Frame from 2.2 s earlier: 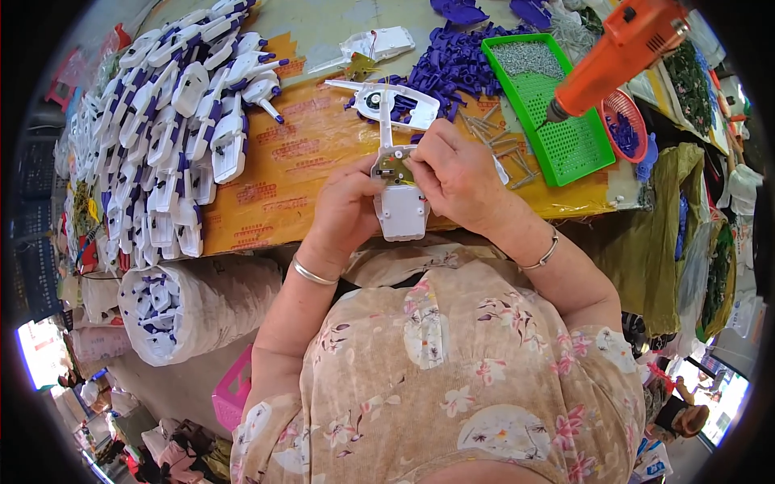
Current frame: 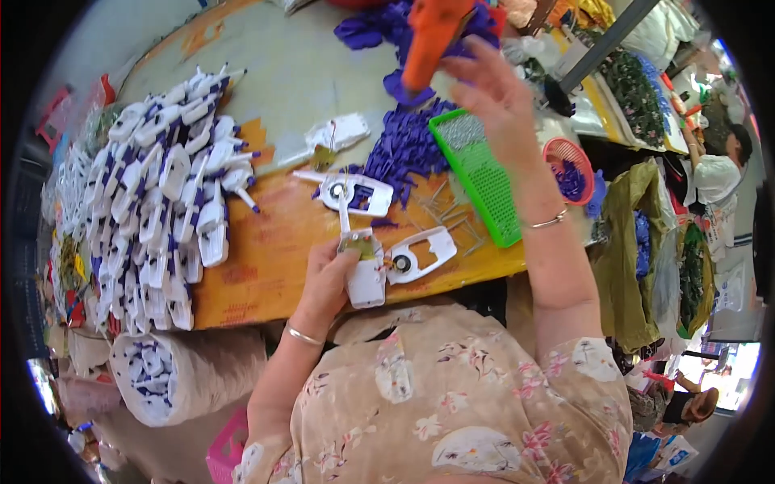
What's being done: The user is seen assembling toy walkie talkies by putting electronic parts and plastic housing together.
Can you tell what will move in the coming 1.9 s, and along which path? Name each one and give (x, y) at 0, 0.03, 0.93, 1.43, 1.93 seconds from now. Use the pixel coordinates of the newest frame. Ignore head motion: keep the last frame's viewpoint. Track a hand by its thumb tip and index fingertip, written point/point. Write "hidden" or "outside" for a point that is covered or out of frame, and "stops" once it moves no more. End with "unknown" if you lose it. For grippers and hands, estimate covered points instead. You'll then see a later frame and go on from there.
orange electric screwdriver: (434, 30) (434, 30) (572, 141) (592, 166) (589, 171)
right hand: (468, 82)/(488, 34) (454, 90)/(468, 40) (549, 167)/(540, 135) (551, 166)/(553, 172) (549, 164)/(552, 175)

